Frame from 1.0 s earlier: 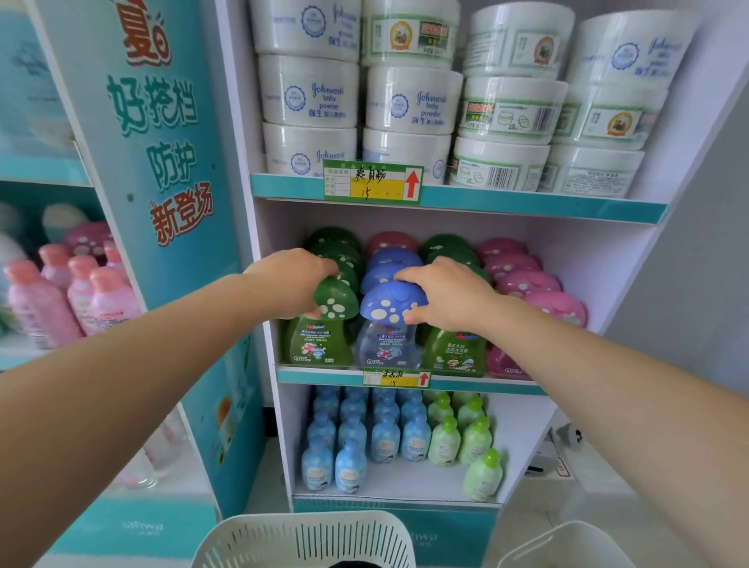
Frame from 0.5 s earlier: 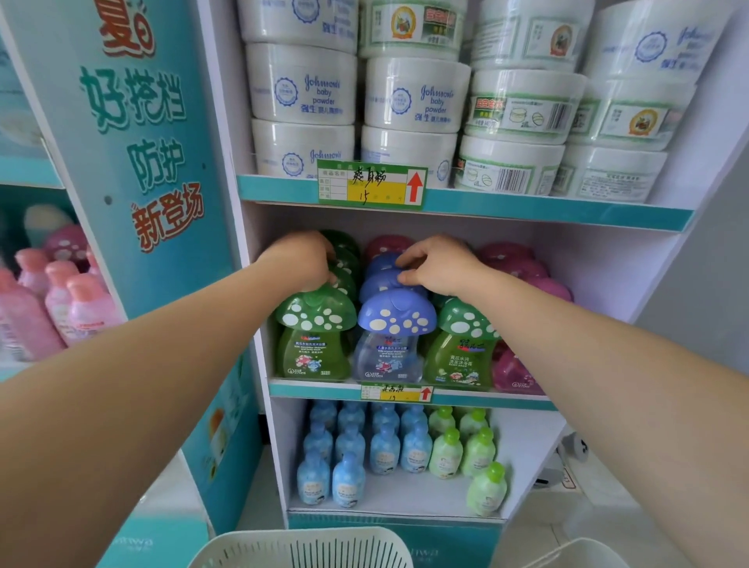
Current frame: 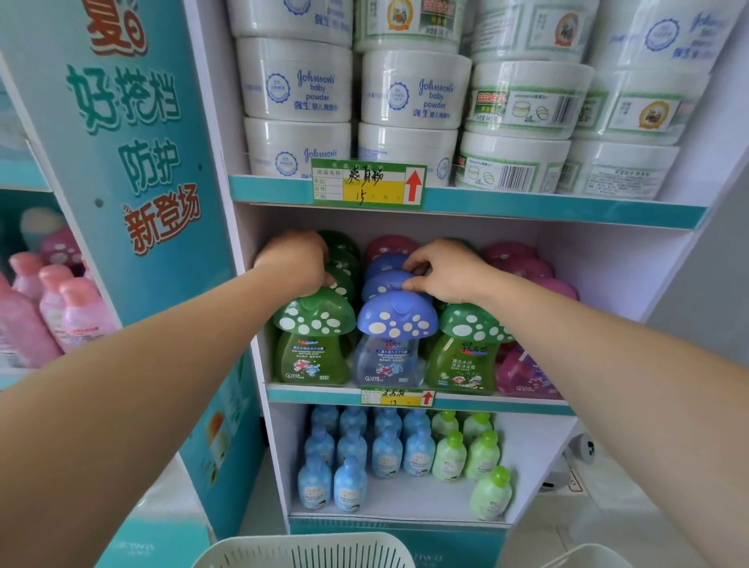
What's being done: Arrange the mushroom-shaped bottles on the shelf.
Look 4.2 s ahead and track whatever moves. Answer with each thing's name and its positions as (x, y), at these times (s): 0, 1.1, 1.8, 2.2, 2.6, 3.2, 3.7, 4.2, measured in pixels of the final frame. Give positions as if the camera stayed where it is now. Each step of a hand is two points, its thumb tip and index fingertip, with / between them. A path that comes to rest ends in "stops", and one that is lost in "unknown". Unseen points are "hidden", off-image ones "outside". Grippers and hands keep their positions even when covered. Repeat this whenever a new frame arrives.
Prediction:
left hand: (335, 279)/(324, 257) (337, 247)/(332, 243) (340, 255)/(323, 241) (343, 239)/(337, 232) (336, 235)/(330, 233) (340, 234)/(333, 236) (371, 241)/(364, 243) (403, 325)/(402, 291)
right hand: (400, 285)/(402, 267) (409, 255)/(404, 247) (405, 270)/(403, 251) (403, 242)/(399, 235) (409, 247)/(400, 234) (409, 247)/(404, 240) (425, 267)/(432, 261) (461, 340)/(444, 295)

